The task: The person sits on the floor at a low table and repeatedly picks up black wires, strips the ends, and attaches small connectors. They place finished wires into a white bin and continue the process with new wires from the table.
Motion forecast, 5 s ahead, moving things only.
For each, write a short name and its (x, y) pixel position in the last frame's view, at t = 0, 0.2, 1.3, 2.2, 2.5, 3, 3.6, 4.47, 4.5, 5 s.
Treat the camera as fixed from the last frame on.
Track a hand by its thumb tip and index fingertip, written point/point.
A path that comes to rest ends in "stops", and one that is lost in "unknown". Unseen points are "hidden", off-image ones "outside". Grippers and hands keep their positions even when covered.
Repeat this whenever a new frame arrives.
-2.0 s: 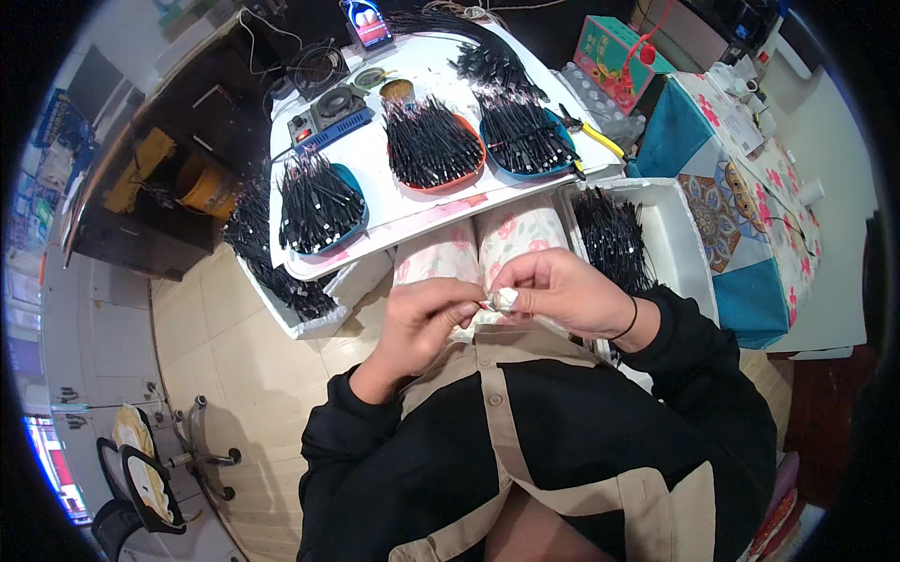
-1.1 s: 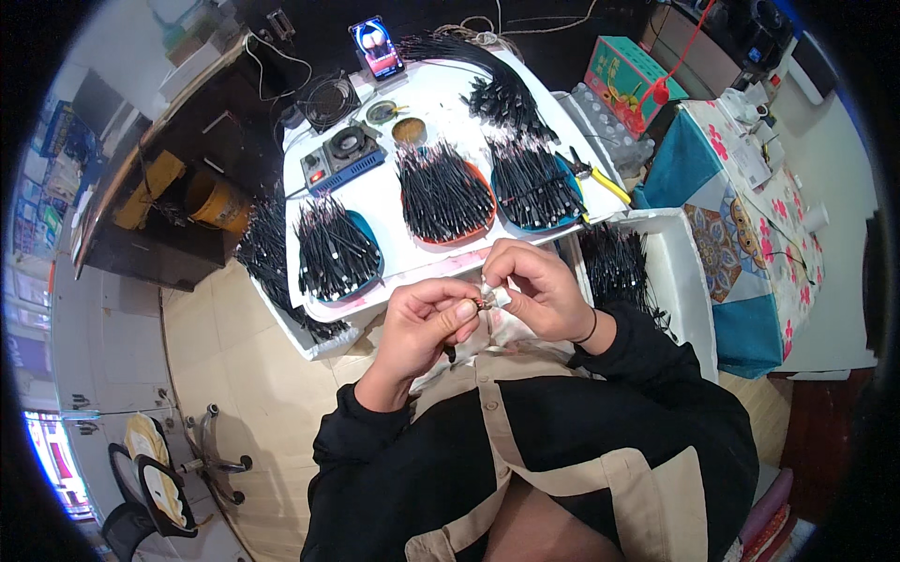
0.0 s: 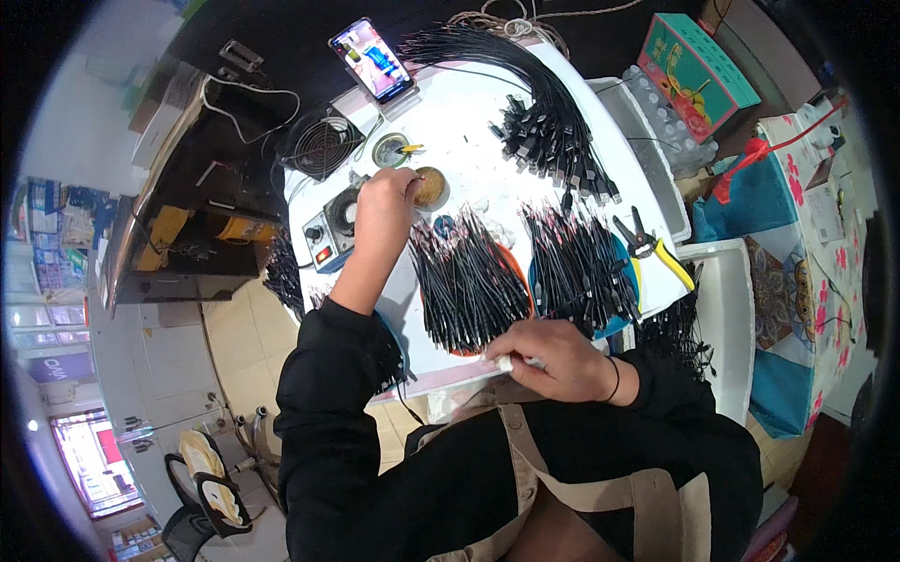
bundle of black cables: (419, 178) (403, 186) (328, 224) (332, 222) (334, 221) (508, 393) (682, 335) hidden hidden hidden
left hand: (416, 184)/(414, 178) (417, 185)/(415, 180) (327, 227)/(323, 223) (334, 219)/(335, 217) (333, 228)/(329, 223) (502, 444)/(526, 383) (441, 309)/(445, 286) (334, 81)/(341, 64) (315, 72)/(317, 52) (323, 315)/(313, 321)
right hand: (509, 363)/(492, 352) (504, 360)/(489, 350) (505, 378)/(491, 368) (508, 378)/(497, 367) (512, 386)/(497, 377) (516, 444)/(509, 415) (680, 318)/(682, 322) (679, 310)/(679, 304) (680, 310)/(681, 305) (700, 295)/(697, 280)

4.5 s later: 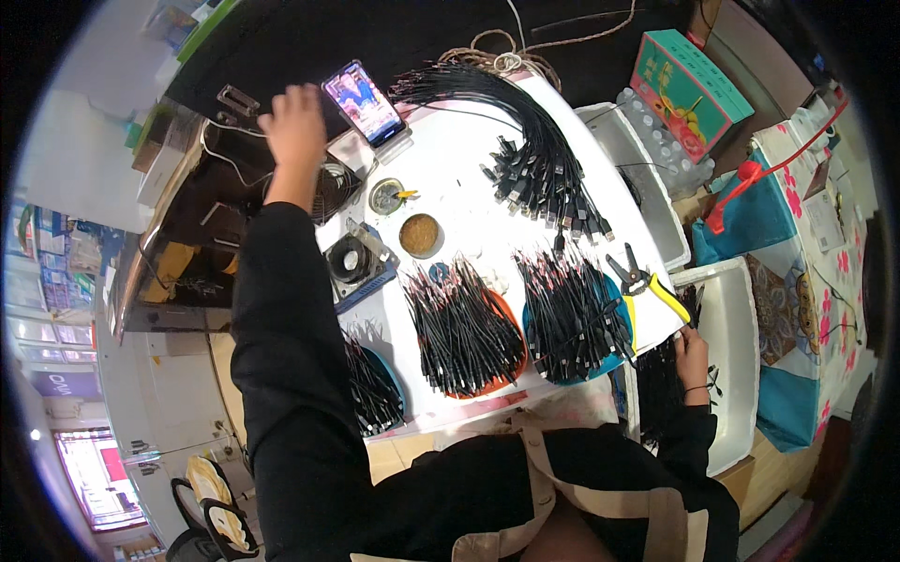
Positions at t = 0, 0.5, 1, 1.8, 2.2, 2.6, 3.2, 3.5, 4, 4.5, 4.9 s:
bundle of black cables: hidden hidden hidden (361, 396) (380, 415) (391, 398) (434, 419) (430, 429) (438, 448) (433, 459) (442, 465)
short black wire: hidden hidden hidden hidden (446, 288) (464, 396) hidden hidden hidden hidden hidden
left hand: (310, 117)/(312, 97) (325, 357)/(316, 363) (348, 361)/(343, 366) (359, 420)/(364, 396) (376, 426)/(387, 419) (392, 401)/(407, 396) (425, 429)/(440, 413) (422, 435)/(442, 425) (430, 454)/(441, 443) (428, 460)/(435, 450) (434, 470)/(444, 467)
right hand: (681, 336)/(682, 330) (696, 327)/(691, 312) (453, 310)/(467, 307) (457, 304)/(471, 302) (454, 304)/(461, 295) (459, 373)/(462, 363) (455, 439)/(466, 435) (466, 434)/(461, 421) (450, 447)/(443, 433) (452, 464)/(444, 456) (451, 461)/(446, 445)

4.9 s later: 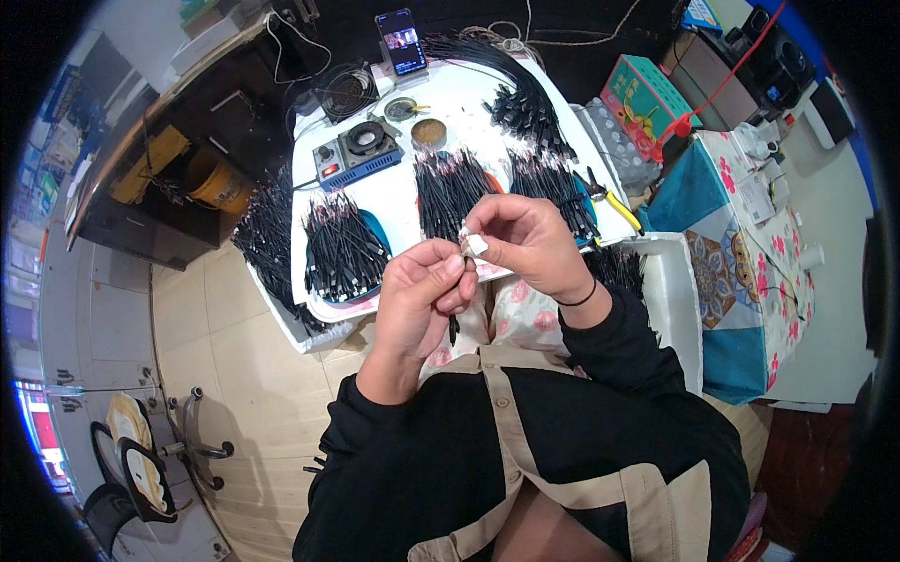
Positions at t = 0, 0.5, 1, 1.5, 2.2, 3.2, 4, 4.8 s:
bundle of black cables: (461, 253) (454, 253) (458, 258) (455, 256) (481, 286) (478, 278) (476, 274) (488, 253)
left hand: (454, 257)/(463, 258) (442, 253)/(450, 246) (448, 262)/(457, 258) (446, 264)/(452, 257) (474, 294)/(483, 282) (475, 242)/(486, 237) (470, 242)/(476, 225) (478, 254)/(495, 254)
right hand: (473, 244)/(468, 231) (472, 253)/(470, 238) (467, 251)/(461, 240) (467, 251)/(460, 236) (490, 272)/(472, 259) (552, 208)/(551, 200) (492, 258)/(491, 244) (504, 240)/(491, 238)

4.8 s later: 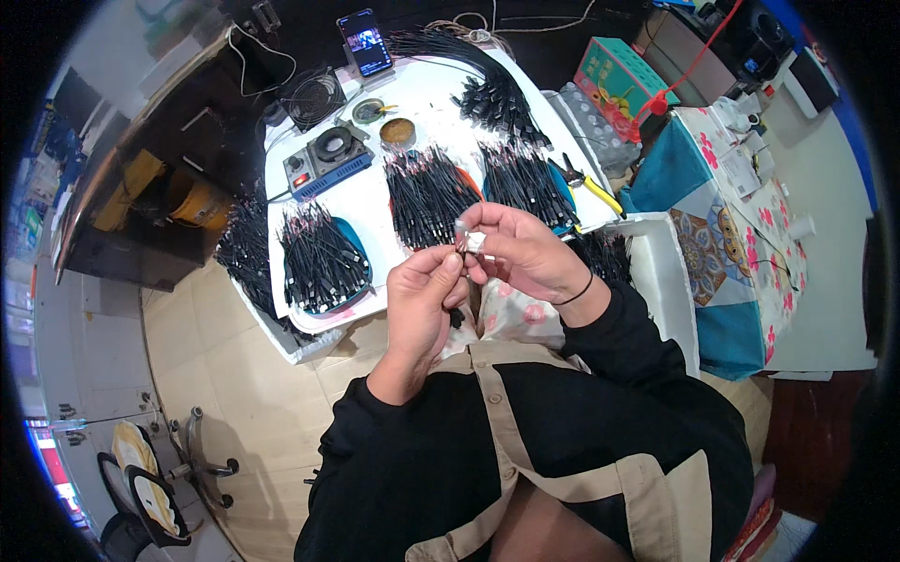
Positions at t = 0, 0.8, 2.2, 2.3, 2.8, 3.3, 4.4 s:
bundle of black cables: (461, 253) (445, 236) (435, 293) (445, 307) (446, 302) (461, 239) (475, 263)
left hand: (452, 254)/(469, 253) (443, 240)/(456, 244) (420, 225)/(436, 233) (437, 247)/(453, 252) (445, 247)/(462, 245) (456, 249)/(468, 236) (468, 270)/(484, 265)
right hand: (476, 238)/(463, 237) (530, 110)/(544, 118) (499, 281)/(491, 272) (512, 248)/(501, 237) (487, 235)/(480, 223) (486, 235)/(477, 226) (474, 241)/(455, 232)

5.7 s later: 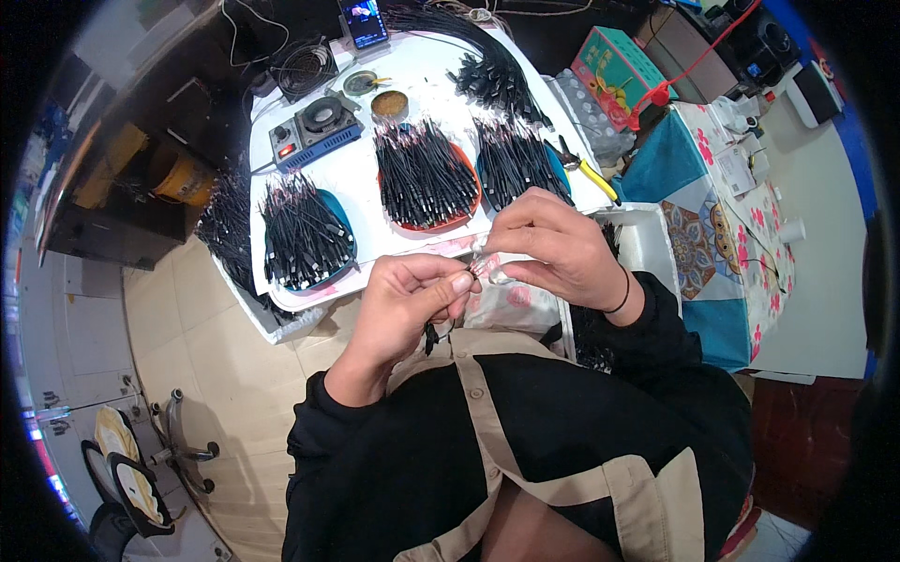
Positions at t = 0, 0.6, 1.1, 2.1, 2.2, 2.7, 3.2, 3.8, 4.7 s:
bundle of black cables: (468, 278) (387, 285) (471, 278) (437, 320) (444, 326) (445, 291) (441, 320) (455, 294) (451, 293)
left hand: (467, 279)/(477, 282) (464, 293)/(471, 254) (468, 288)/(471, 277) (429, 297)/(439, 286) (427, 296)/(438, 287) (442, 291)/(441, 287) (433, 293)/(438, 281) (448, 300)/(455, 286) (442, 289)/(451, 279)
right hand: (506, 272)/(494, 243) (494, 259)/(481, 263) (500, 275)/(492, 256) (511, 248)/(503, 232) (508, 256)/(501, 240) (463, 286)/(452, 276) (488, 281)/(477, 252) (479, 288)/(473, 274) (482, 280)/(476, 263)

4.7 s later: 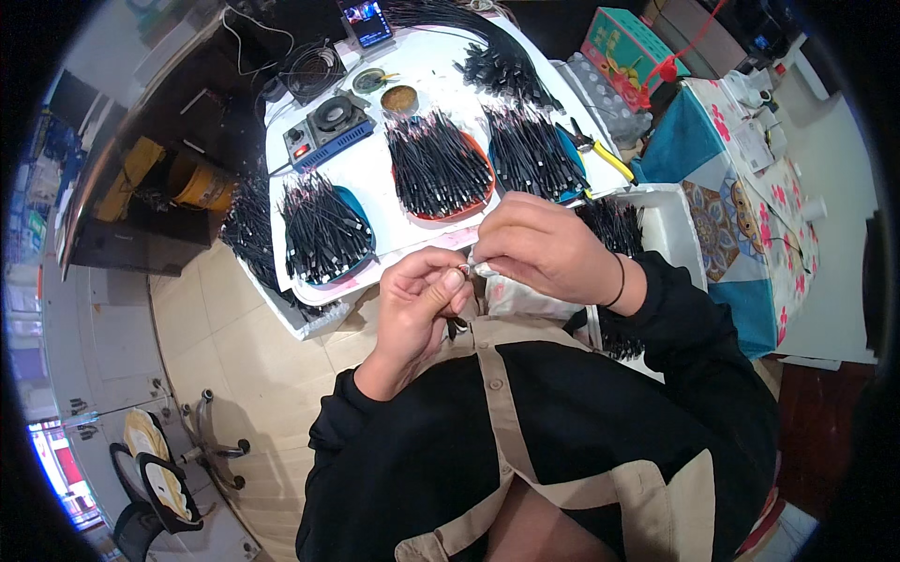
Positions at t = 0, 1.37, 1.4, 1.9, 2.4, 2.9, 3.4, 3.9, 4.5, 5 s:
bundle of black cables: (464, 278) (461, 276) (461, 272) (391, 86) (362, 98) (337, 110) (314, 122) hidden hidden (504, 162)
left hand: (455, 275)/(464, 265) (458, 277)/(469, 261) (459, 272)/(470, 256) (390, 91)/(388, 88) (385, 106)/(384, 103) (376, 101)/(376, 98) (312, 124)/(312, 118) (317, 126)/(318, 120) (319, 122)/(318, 118) (525, 123)/(523, 111)
right hand: (494, 264)/(485, 247) (485, 267)/(473, 255) (485, 262)/(474, 249) (485, 239)/(467, 225) (484, 231)/(468, 223) (489, 234)/(473, 226) (484, 252)/(470, 246) (480, 254)/(467, 249) (490, 252)/(477, 245) (480, 261)/(472, 230)

